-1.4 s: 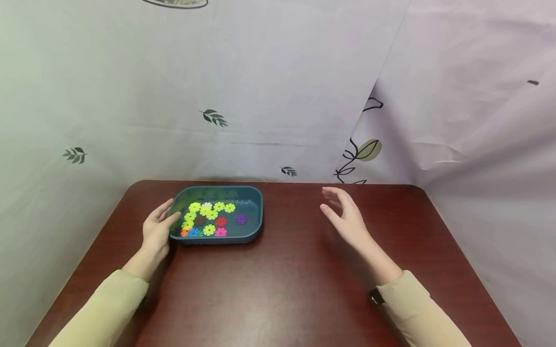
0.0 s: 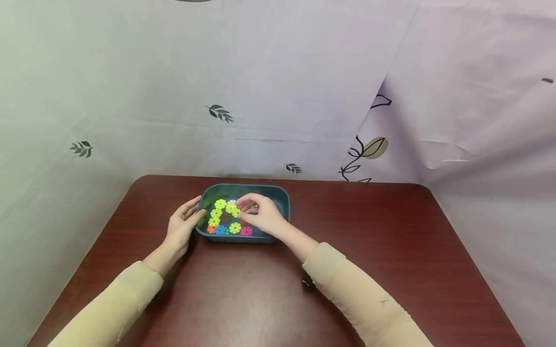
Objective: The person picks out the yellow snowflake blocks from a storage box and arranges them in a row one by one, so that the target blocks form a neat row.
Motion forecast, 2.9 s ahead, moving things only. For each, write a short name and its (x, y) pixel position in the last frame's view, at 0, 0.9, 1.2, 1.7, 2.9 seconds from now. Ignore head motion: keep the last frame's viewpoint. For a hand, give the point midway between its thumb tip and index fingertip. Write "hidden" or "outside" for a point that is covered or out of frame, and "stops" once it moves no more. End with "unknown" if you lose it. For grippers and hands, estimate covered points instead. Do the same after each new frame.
yellow snowflake block: (235, 227) (235, 227) (236, 227) (236, 228) (240, 205)
right hand: (231, 212) (225, 225) (226, 228) (226, 231) (233, 204)

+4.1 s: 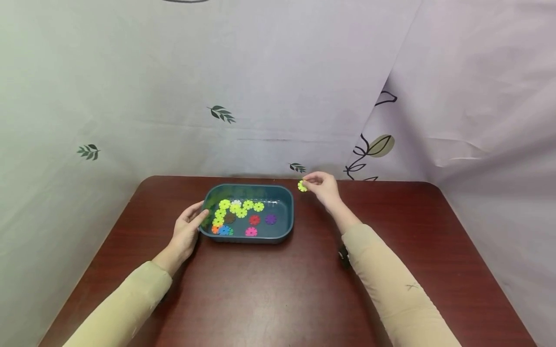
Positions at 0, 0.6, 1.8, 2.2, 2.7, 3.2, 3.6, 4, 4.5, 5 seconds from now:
yellow snowflake block: (303, 186) (306, 197) (302, 201) stops
right hand: (300, 181) (302, 194) (301, 197) (303, 193) (303, 183) (291, 174) (272, 180) (255, 191) (248, 201) (249, 205)

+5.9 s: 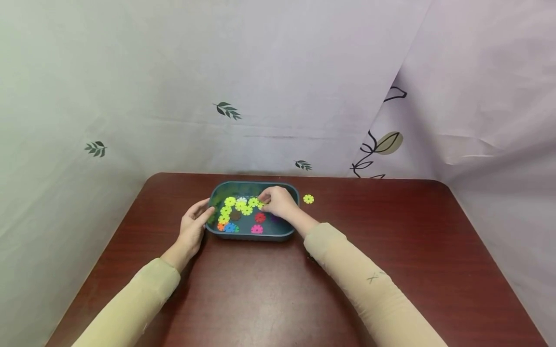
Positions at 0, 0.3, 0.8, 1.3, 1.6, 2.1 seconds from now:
yellow snowflake block: (262, 204) (262, 205) (262, 208) (260, 212) (259, 216) (256, 214)
right hand: (254, 205) (256, 204) (254, 208) (252, 214) stops

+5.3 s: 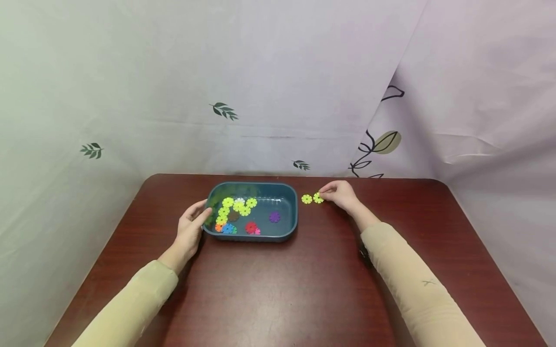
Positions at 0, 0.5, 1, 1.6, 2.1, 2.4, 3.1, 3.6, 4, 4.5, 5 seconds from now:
right hand: (317, 195) (317, 196) (317, 196) (317, 196) (317, 197) (317, 197) (317, 194) (316, 186) (310, 183) (296, 183) (282, 186)

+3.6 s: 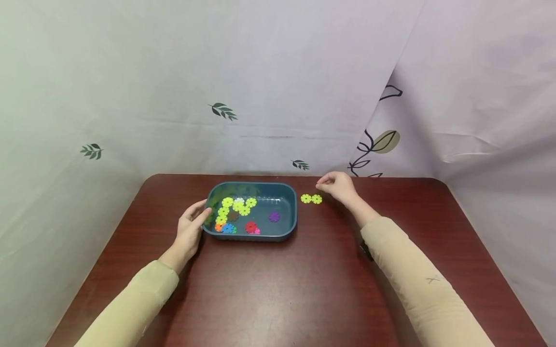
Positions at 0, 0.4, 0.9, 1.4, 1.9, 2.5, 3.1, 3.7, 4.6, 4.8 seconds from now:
right hand: (315, 186) (309, 182) (295, 183) (281, 185) (264, 193) (249, 200) (238, 202) (232, 207) (233, 212) (234, 213)

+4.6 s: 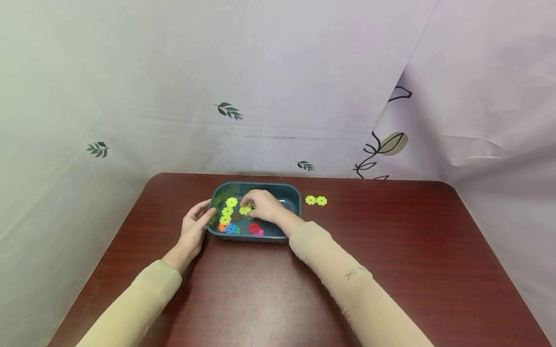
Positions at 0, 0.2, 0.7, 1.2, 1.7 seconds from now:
yellow snowflake block: (245, 210) (245, 212) (244, 210) (244, 207) (243, 199)
right hand: (238, 213) (238, 214) (237, 213) (239, 205) (240, 196)

